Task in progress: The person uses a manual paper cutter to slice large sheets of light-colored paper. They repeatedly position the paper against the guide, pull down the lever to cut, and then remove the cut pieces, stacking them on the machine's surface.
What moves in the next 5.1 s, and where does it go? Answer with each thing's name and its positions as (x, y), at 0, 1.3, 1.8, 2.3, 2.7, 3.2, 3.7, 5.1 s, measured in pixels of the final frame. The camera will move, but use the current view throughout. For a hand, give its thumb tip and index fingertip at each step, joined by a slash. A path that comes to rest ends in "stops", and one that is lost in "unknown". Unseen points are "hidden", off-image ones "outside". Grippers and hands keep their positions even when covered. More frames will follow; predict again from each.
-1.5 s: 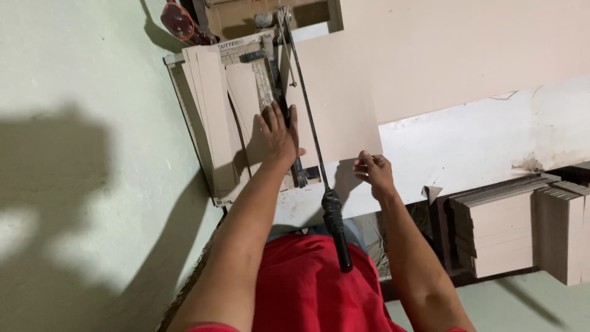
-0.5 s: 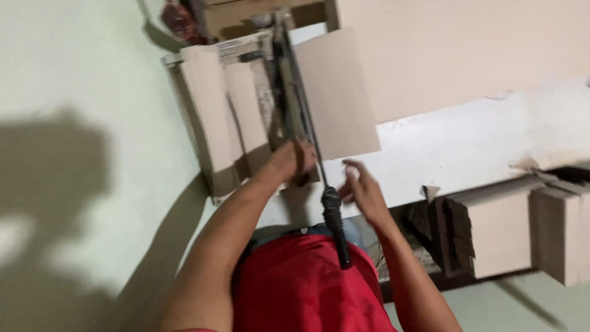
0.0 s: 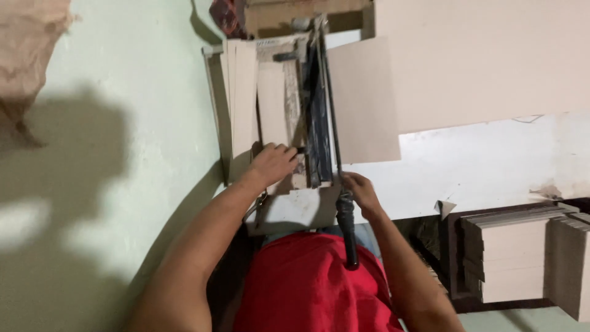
paper cutter lever with black handle: (337, 159) (334, 161) (327, 148) (336, 159) stops
short beige paper sheet: (363, 101) (342, 109) (349, 107) (349, 107) (350, 103) (337, 111) (335, 105) (349, 109)
beige paper strip: hidden hidden (315, 103) (317, 109) (315, 115) (273, 115) (269, 110) hidden
left hand: (286, 165)/(288, 161) (333, 158)/(312, 114) (317, 158)/(314, 113) (316, 140)/(318, 145) (303, 159)/(298, 158) (286, 181)/(296, 177) (318, 148)/(310, 111) (291, 164)/(299, 152)
right hand: (345, 173)/(344, 170) (318, 223)/(345, 187) (331, 211)/(341, 185) (363, 166)/(366, 164) (372, 148)/(373, 142) (359, 157)/(365, 144) (357, 161)/(362, 145) (344, 156)/(373, 135)

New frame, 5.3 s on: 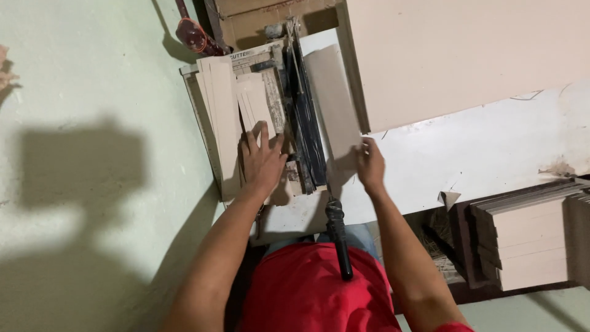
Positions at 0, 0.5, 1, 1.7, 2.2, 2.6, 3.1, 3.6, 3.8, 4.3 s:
paper cutter lever with black handle: (324, 171) (324, 171) (324, 171) (322, 158) (324, 171) (324, 171) (324, 171) (324, 171) (324, 171) (320, 158)
short beige paper sheet: (334, 113) (312, 117) (316, 115) (323, 116) (321, 113) (320, 117) (314, 124) (305, 112) (306, 113) (301, 111)
beige paper strip: hidden hidden hidden (303, 112) (280, 134) (262, 137) (257, 133) stops
left hand: (285, 156)/(280, 137) (307, 154)/(300, 125) (316, 167)/(298, 120) (310, 164)/(300, 120) (302, 190)/(303, 194) (282, 180)/(286, 172) (288, 167)/(292, 157) (310, 159)/(298, 118) (306, 159)/(295, 123) (309, 162)/(298, 117)
right hand: (356, 150)/(360, 142) (333, 153)/(337, 139) (329, 205)/(342, 172) (327, 220)/(337, 193) (335, 159)/(340, 156) (327, 159)/(343, 146) (329, 160)/(329, 148) (326, 152)/(321, 143) (334, 185)/(337, 168) (324, 220)/(333, 193)

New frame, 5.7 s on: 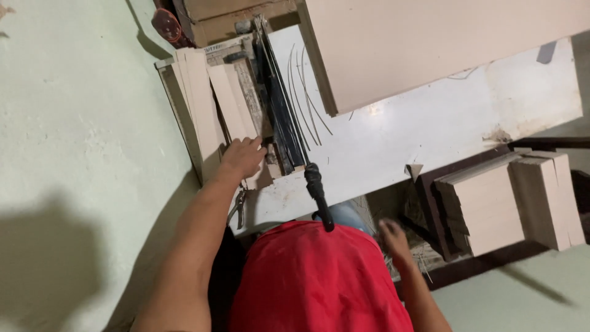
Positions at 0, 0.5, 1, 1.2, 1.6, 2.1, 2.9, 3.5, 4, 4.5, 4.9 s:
large beige paper sheet: (442, 39) (442, 39) outside outside (456, 24) (417, 76) (389, 63) (395, 57) (395, 57) (406, 78) (393, 63)
beige paper strip: hidden hidden hidden hidden hidden hidden hidden (276, 98) (275, 99) (237, 113) (234, 110)
left hand: (259, 165)/(262, 151) (337, 91)/(326, 79) (349, 92)/(344, 97) (354, 80)/(341, 88) (324, 91)/(324, 92) (269, 151)/(267, 149) (284, 135)/(270, 98) (283, 138)/(271, 101) (283, 143)/(285, 136) (261, 144)/(264, 134) (285, 136)/(272, 96)
right hand: (379, 220)/(381, 220) (386, 86)/(386, 92) (390, 80)/(385, 91) (393, 76)/(396, 86) (397, 114)/(398, 124) (340, 148)/(345, 156) (327, 134)/(326, 148) (308, 190)/(310, 163) (330, 150)/(326, 150) (366, 140)/(372, 148) (341, 132)/(344, 141)

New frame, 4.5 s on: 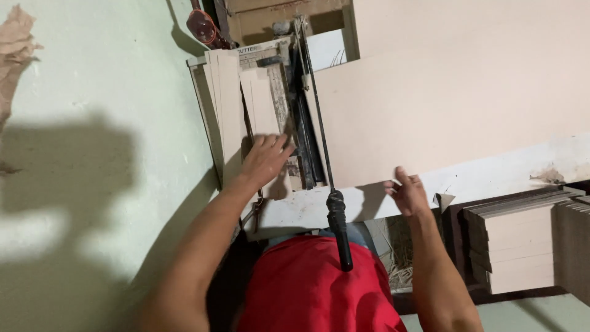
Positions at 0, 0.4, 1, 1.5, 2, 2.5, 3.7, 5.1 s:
paper cutter lever with black handle: (327, 161) (327, 161) (323, 149) (327, 165) stops
large beige paper sheet: (456, 109) (445, 91) (459, 89) (459, 89) (451, 97) (445, 92) (454, 88) (451, 92)
beige paper strip: hidden hidden (308, 104) (299, 126) (254, 123) stops
beige paper strip: hidden hidden hidden hidden hidden hidden (298, 128) (265, 120)
left hand: (285, 160)/(289, 150) (311, 153)/(303, 110) (309, 155)/(303, 111) (312, 172)/(311, 170) (302, 146)/(300, 128) (313, 155)/(299, 110) (311, 179)/(307, 182) (313, 156)/(300, 114)
right hand: (398, 168)/(403, 176) (372, 156)/(373, 165) (334, 213)/(336, 184) (391, 158)/(402, 161) (380, 161)/(382, 167) (331, 197)/(339, 170) (333, 168)/(333, 155) (369, 154)/(365, 169)

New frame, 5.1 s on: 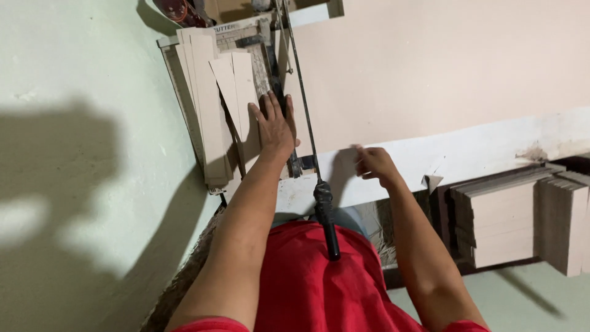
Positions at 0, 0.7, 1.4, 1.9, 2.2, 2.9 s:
paper cutter lever with black handle: (313, 152) (311, 136) (315, 152) (315, 152) (315, 152) (312, 144)
large beige paper sheet: (442, 72) (455, 67) (455, 67) (444, 92) (445, 73) (446, 71)
beige paper strip: (247, 106) (247, 106) (247, 106) (231, 101) (240, 99) (243, 106)
beige paper strip: hidden (294, 89) (273, 105) (251, 105) stops
left hand: (300, 143)/(286, 99) (298, 143)/(288, 96) (294, 174)/(288, 170) (270, 125)/(255, 97) (269, 125)/(267, 96) (297, 137)/(287, 96)
right hand: (358, 140)/(355, 155) (317, 198)/(322, 173) (378, 144)/(385, 146) (379, 156)/(382, 165) (369, 138)/(367, 147) (308, 208)/(322, 176)

